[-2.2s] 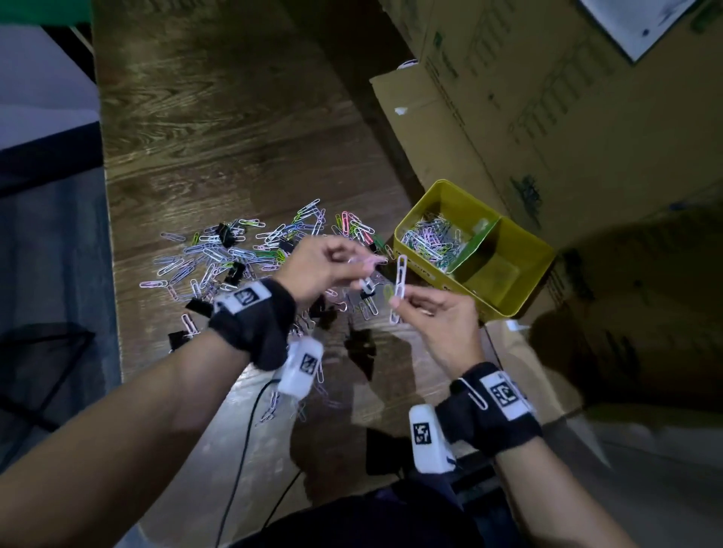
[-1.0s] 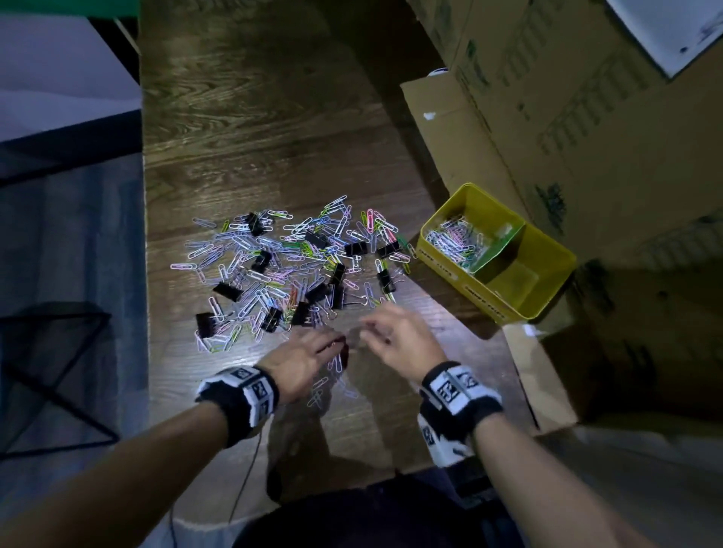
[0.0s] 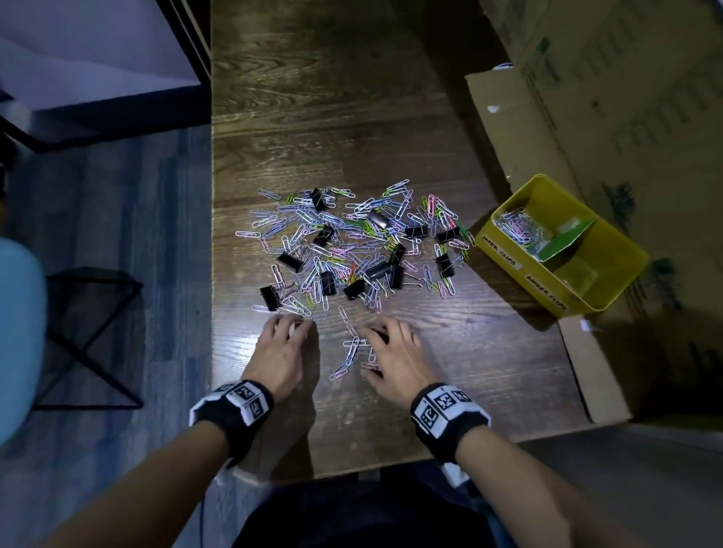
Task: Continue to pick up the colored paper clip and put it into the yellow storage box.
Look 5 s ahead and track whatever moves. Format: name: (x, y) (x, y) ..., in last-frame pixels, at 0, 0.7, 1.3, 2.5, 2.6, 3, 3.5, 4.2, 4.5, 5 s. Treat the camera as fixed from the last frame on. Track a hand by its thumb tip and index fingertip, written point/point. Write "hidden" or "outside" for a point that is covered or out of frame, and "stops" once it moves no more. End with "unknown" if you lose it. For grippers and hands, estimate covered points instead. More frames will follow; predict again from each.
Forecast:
bunch of mostly white paper clips: (351, 348) (344, 353) (355, 347) (359, 322) (378, 299) (548, 179) (518, 216) hidden hidden hidden
small bunch of pastel paper clips: hidden hidden (367, 344) (403, 326) (426, 308) (572, 198) (522, 212) hidden hidden hidden
few pink and white paper clips: hidden hidden hidden (350, 359) (350, 359) (350, 359) (350, 359) (363, 343) (359, 347) (352, 355)
left hand: (293, 354)/(308, 326) (314, 361)/(332, 336) (341, 373)/(345, 338) (360, 328)/(362, 314) (380, 304)/(381, 290) (551, 196)/(552, 184) (510, 211)/(518, 210) (356, 355)/(357, 325) (353, 367)/(362, 340) (349, 384)/(361, 361)
right hand: (363, 365)/(361, 323) (364, 390)/(360, 342) (351, 387)/(383, 326) (401, 335)/(403, 322) (422, 317)/(426, 303) (559, 209)/(580, 193) (522, 211)/(531, 202) (376, 375)/(383, 332) (382, 362)/(372, 339) (385, 368)/(377, 359)

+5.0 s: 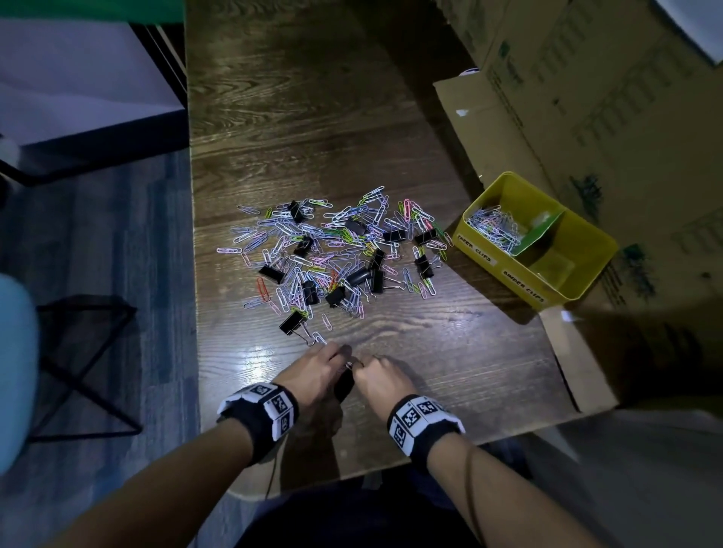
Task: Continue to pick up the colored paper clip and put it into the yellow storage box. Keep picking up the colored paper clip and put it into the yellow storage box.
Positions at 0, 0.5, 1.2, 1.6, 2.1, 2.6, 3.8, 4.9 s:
few pink and white paper clips: (337, 361) (330, 369) (347, 366) (331, 355) (351, 362) (358, 368) hidden hidden
few white and lilac paper clips: (350, 364) (361, 359) (359, 359) (374, 353) (402, 349) (423, 330) hidden hidden
left hand: (336, 391)/(346, 368) (312, 358)/(319, 335) (331, 402)/(338, 376) (329, 363)/(332, 362) (362, 378)/(358, 370) (360, 370)/(355, 370) (381, 236)/(382, 241) (266, 276)/(271, 267)
right hand: (369, 372)/(363, 364) (380, 372)/(374, 365) (380, 369)/(373, 361) (376, 359)/(373, 347) (398, 346)/(397, 351) (417, 323)/(415, 328) (471, 196)/(457, 187) (315, 302)/(322, 281)

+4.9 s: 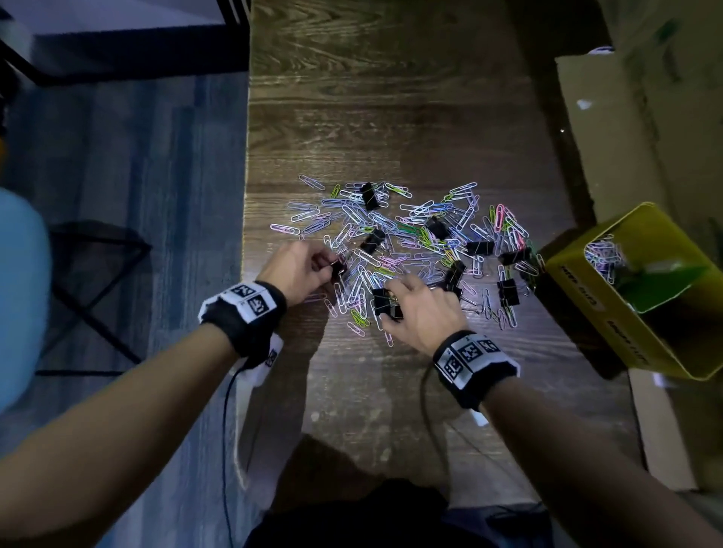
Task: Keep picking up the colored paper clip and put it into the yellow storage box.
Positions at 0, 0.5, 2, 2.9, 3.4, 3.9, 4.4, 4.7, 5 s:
bunch of blue and white paper clips: hidden hidden (392, 344) (376, 351) (424, 311) (651, 242) (627, 255) hidden hidden
bunch of red, blue and green paper clips: hidden hidden (400, 344) (402, 350) (477, 342) outside (648, 234) (610, 246) hidden
black binder clip: (337, 270) (356, 234) stops
black binder clip: (382, 302) (412, 310) (478, 299) stops
black binder clip: hidden (423, 321) (491, 334) stops
left hand: (329, 272)/(336, 263) (345, 268)/(356, 260) (399, 363)/(383, 318) (372, 359)/(376, 341) (422, 326)/(435, 302) (646, 262)/(653, 252) (611, 245)/(623, 246) (451, 274)/(458, 278) (399, 352)/(404, 337)
right hand: (382, 315)/(391, 289) (411, 324)/(419, 297) (389, 370)/(395, 309) (400, 358)/(401, 337) (461, 357)/(464, 329) (711, 293)/outside (637, 242)/(644, 233) (603, 258)/(613, 238) (526, 289)/(521, 275)

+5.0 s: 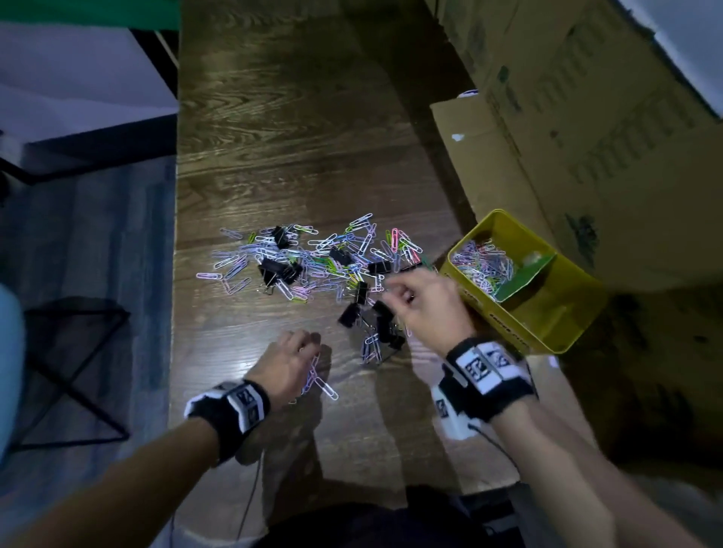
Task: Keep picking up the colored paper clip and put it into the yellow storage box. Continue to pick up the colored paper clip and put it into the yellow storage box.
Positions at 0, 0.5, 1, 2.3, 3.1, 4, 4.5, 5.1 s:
bunch of multicolored paper clips: (313, 379) (308, 373) (316, 383) (315, 377) (337, 361) (345, 391) (362, 376) (502, 258)
left hand: (310, 369)/(318, 356) (306, 394)/(299, 365) (303, 402)/(304, 390) (299, 405)/(304, 386) (288, 393)/(292, 375) (311, 390)/(295, 394) (317, 377)/(317, 386) (515, 236)/(515, 243)
right hand: (384, 295)/(382, 284) (329, 390)/(323, 371) (323, 389)/(312, 367) (337, 383)/(335, 376) (332, 375)/(335, 380) (337, 393)/(357, 393) (354, 381)/(356, 394) (525, 238)/(516, 248)

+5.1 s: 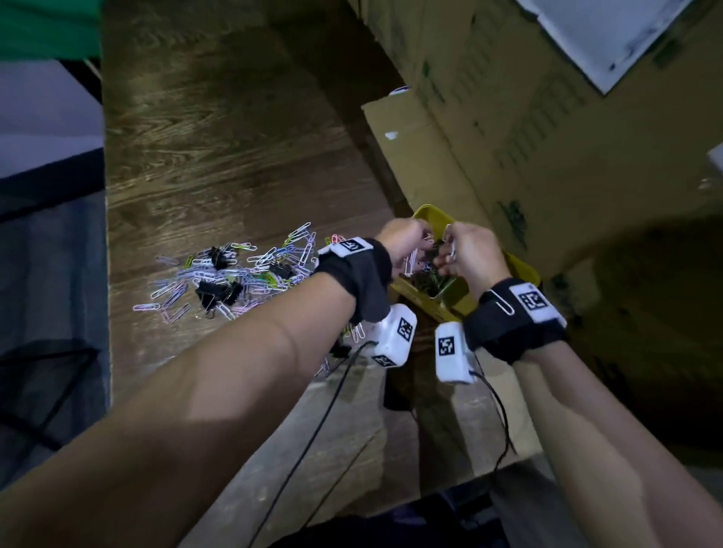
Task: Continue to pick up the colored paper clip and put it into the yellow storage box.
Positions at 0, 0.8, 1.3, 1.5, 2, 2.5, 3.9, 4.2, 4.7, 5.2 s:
black binder clip: (327, 331) (330, 341) (325, 341) (324, 338) (238, 335) stops
black binder clip: (337, 354) (340, 356) (336, 355) (301, 348) (213, 329) (185, 326) stops
black binder clip: (351, 310) (355, 309) (356, 303) (370, 298) (364, 317) (365, 322) hidden hidden (416, 342) (416, 342)
black binder clip: hidden hidden (323, 317) (323, 317) (323, 317) (323, 317) (333, 316) (300, 309) (291, 312) (300, 317)
left hand: (436, 231)/(437, 238) (335, 367)/(330, 328) (331, 348)/(329, 345) (310, 338)/(309, 335) (229, 332)/(224, 322) (349, 333)/(348, 327) (329, 322)/(329, 308) (303, 318)/(297, 301) (273, 326)/(276, 309) (290, 331)/(286, 304)
right hand: (446, 232)/(438, 242) (356, 331)/(341, 296) (362, 305)/(355, 297) (376, 301)/(368, 294) (360, 322)/(357, 318) (362, 326)/(360, 320) (361, 305)/(347, 276) (365, 287)/(349, 270) (320, 310)/(308, 308) (305, 325)/(305, 306)

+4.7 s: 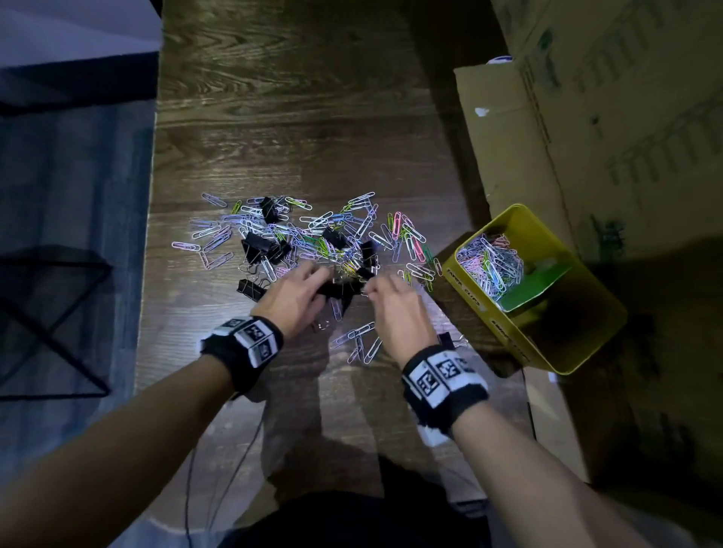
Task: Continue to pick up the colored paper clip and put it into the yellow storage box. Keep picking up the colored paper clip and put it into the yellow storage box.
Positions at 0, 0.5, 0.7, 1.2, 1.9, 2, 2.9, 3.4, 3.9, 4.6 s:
bunch of pink, green and white paper clips: hidden hidden hidden hidden hidden hidden (388, 322) (378, 337) (381, 340) (513, 272)
black binder clip: (345, 289) (350, 295) (360, 297) (292, 379) (291, 376) (291, 376) hidden hidden hidden hidden
left hand: (319, 298)/(325, 281) (337, 308)/(337, 278) (350, 290)/(347, 272) (281, 297)/(286, 295) (357, 251)/(362, 235) (376, 239)/(385, 223) (375, 298)/(392, 276) (380, 362)/(383, 307) (364, 337)/(369, 332) (514, 237)/(521, 222)
right hand: (377, 295)/(365, 289) (354, 306)/(356, 284) (361, 298)/(361, 296) (285, 388)/(281, 379) (392, 304)/(416, 261) (390, 321)/(413, 275) (382, 345)/(422, 290) (384, 374)/(390, 325) (389, 351)/(389, 339) (524, 281)/(547, 253)

